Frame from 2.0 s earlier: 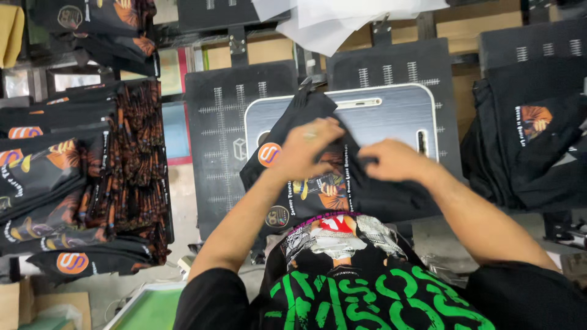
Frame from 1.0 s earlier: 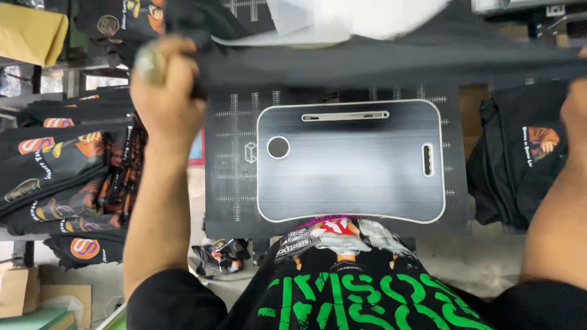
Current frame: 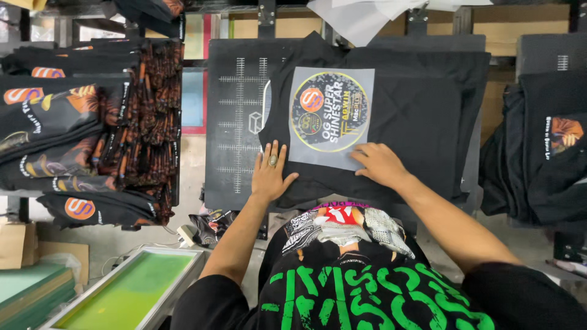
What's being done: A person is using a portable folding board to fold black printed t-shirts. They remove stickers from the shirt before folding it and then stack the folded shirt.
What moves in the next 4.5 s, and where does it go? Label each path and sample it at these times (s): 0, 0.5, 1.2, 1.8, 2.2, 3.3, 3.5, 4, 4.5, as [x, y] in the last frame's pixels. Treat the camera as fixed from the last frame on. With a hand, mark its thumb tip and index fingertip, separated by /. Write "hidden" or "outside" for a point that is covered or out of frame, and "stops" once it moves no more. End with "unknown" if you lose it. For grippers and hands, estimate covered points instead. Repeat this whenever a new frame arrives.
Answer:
black printed t-shirt: [371, 124] [362, 133] [362, 132] [366, 117] [364, 120] [366, 127] [368, 122] [368, 123] [363, 135]
large translucent transfer film: [332, 117] [339, 70] hidden hidden hidden hidden hidden hidden hidden
left hand: [298, 176]/[284, 149] [284, 192]/[270, 166] [294, 179]/[283, 153] [310, 130]/[302, 103] [291, 210]/[286, 178] [280, 171]/[268, 181] [267, 126]/[272, 137] [262, 156]/[260, 153] [253, 160]/[249, 160]
right hand: [358, 173]/[354, 157] [391, 57]/[388, 62] [441, 66]/[450, 58] [424, 153]/[429, 137] [438, 200]/[450, 172] [478, 185]/[471, 184] [473, 146]/[471, 145] [473, 162]/[477, 173] [474, 168]/[474, 170]

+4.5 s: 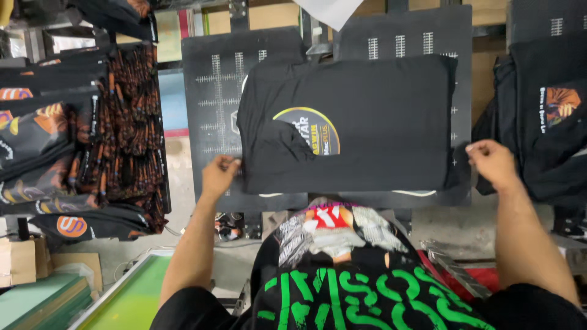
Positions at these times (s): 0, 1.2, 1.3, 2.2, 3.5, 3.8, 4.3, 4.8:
black printed t-shirt: [349, 124] [342, 133] [343, 138] [340, 146] [314, 141] [314, 142] [335, 167] [339, 157]
left hand: [237, 161]/[233, 161] [238, 104]/[239, 107] [243, 132]/[244, 135] [280, 166]/[266, 140] [270, 133]/[261, 119] [291, 173]/[278, 145] [288, 185]/[289, 177] [294, 150]/[287, 135]
right hand: [467, 148]/[467, 149] [465, 106]/[460, 101] [455, 129]/[451, 122] [435, 142]/[440, 143] [350, 162]/[348, 149] [354, 193]/[348, 166] [384, 172]/[382, 163] [389, 146]/[397, 134]

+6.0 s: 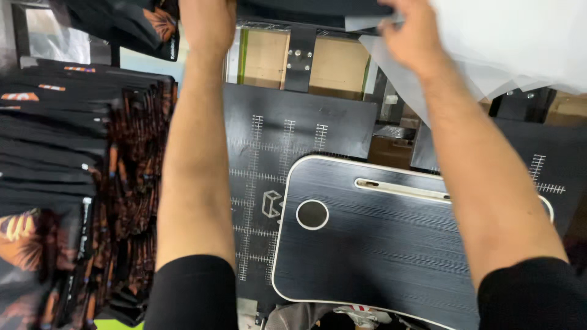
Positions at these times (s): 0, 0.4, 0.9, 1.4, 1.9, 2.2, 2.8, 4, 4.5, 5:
black printed t-shirt: [307, 11] outside stops
black printed t-shirt: outside outside outside outside outside [573, 327] [514, 325] [420, 292] outside [394, 280]
small translucent transfer film: hidden hidden hidden hidden hidden hidden hidden [422, 271] outside [572, 275]
left hand: [232, 9]/[237, 3] [260, 34]/[256, 0] [380, 261]/[384, 247] outside/[422, 324] outside [402, 300]/[412, 291] [392, 308]/[400, 301] [292, 286]/[299, 282] outside [303, 282]/[308, 264]
right hand: [385, 24]/[383, 2] [407, 62]/[405, 37] outside outside outside outside outside/[452, 329] [426, 257]/[430, 256] outside [583, 286]/[586, 292]

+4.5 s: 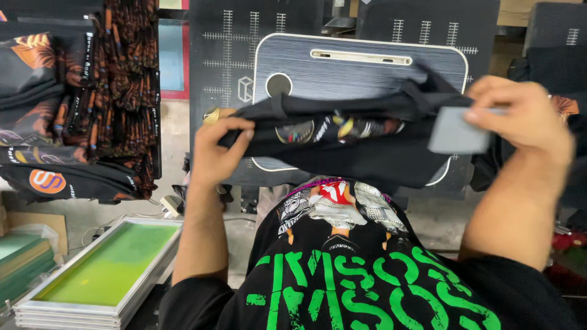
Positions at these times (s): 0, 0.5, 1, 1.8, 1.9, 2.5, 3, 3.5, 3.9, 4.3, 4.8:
black printed t-shirt: [349, 133] [351, 127] [354, 126] [335, 122] [328, 118] [333, 101] [337, 117] outside [397, 65] [377, 101] [380, 103]
small translucent transfer film: [459, 131] [450, 35] hidden hidden hidden hidden hidden hidden hidden hidden hidden
small translucent transfer film: hidden [380, 100] [376, 100] [388, 73] [391, 60] hidden hidden hidden hidden hidden hidden
large translucent transfer film: hidden hidden hidden hidden hidden hidden hidden hidden [340, 50] [340, 50] [336, 98]
left hand: [251, 131]/[251, 128] [268, 106]/[270, 88] [314, 155]/[302, 121] [281, 167]/[260, 136] [272, 169]/[248, 140] [303, 75]/[291, 43] [316, 40]/[319, 38] unknown
right hand: [467, 119]/[478, 121] [458, 41]/[462, 47] [364, 118]/[372, 110] [405, 76]/[403, 78] [408, 53]/[402, 57] [424, 50]/[421, 47] [424, 149]/[428, 147] outside [486, 154]/[486, 144] [458, 188]/[459, 180] [360, 165]/[359, 146]

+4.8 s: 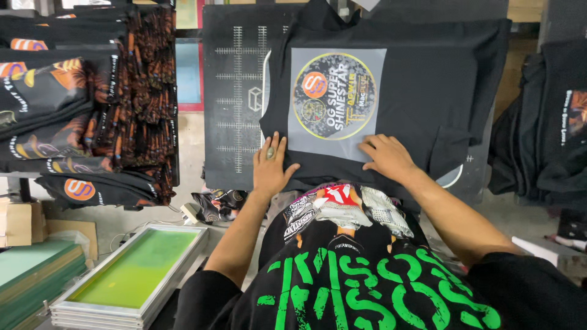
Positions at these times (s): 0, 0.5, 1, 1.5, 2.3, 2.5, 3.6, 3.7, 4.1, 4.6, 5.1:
black printed t-shirt: [381, 105] [369, 110] [360, 107] [360, 111] [366, 121] [366, 123] [378, 98] [377, 96] [376, 97] [381, 98] [382, 102]
large translucent transfer film: [336, 103] [351, 49] outside hidden hidden hidden hidden hidden hidden hidden hidden
left hand: [296, 166]/[284, 141] [287, 173]/[268, 148] [266, 165]/[249, 149] [271, 175]/[264, 179] [276, 201]/[257, 192] [277, 206]/[273, 213] [288, 110]/[268, 100] [283, 117]/[266, 107] [279, 119]/[270, 119] [273, 124]/[271, 129] [271, 123]/[265, 122]
right hand: [365, 168]/[363, 149] [410, 36]/[407, 35] outside [431, 154]/[423, 135] [435, 193]/[460, 189] [436, 194]/[448, 206] [475, 129]/[479, 130] [470, 132]/[472, 133] [479, 120]/[481, 102] [488, 115]/[493, 117] [510, 131]/[511, 143]

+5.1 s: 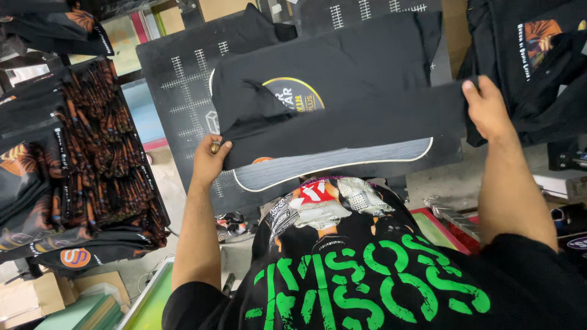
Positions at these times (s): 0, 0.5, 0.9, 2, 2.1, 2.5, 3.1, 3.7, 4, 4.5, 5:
black printed t-shirt: [330, 92] [326, 101] [324, 106] [319, 103] [317, 106] [318, 108] [324, 106] [322, 106] [324, 110] [323, 101] [327, 104]
left hand: [229, 144]/[224, 144] [236, 160]/[228, 165] [225, 174]/[222, 179] [225, 184]/[227, 186] [223, 185]/[225, 187] [221, 176]/[217, 178] [235, 158]/[222, 153] [235, 158]/[230, 163] [234, 158]/[230, 163] [208, 109]/[202, 117] [217, 50]/[215, 61]
right hand: [466, 84]/[470, 96] [452, 109]/[455, 114] [441, 107]/[448, 109] [276, 135]/[274, 133] [267, 167]/[267, 166] [286, 174]/[280, 168] [325, 135]/[320, 132] [441, 118]/[436, 113] [443, 112]/[439, 106] [444, 48]/[439, 39] [424, 18]/[418, 14]

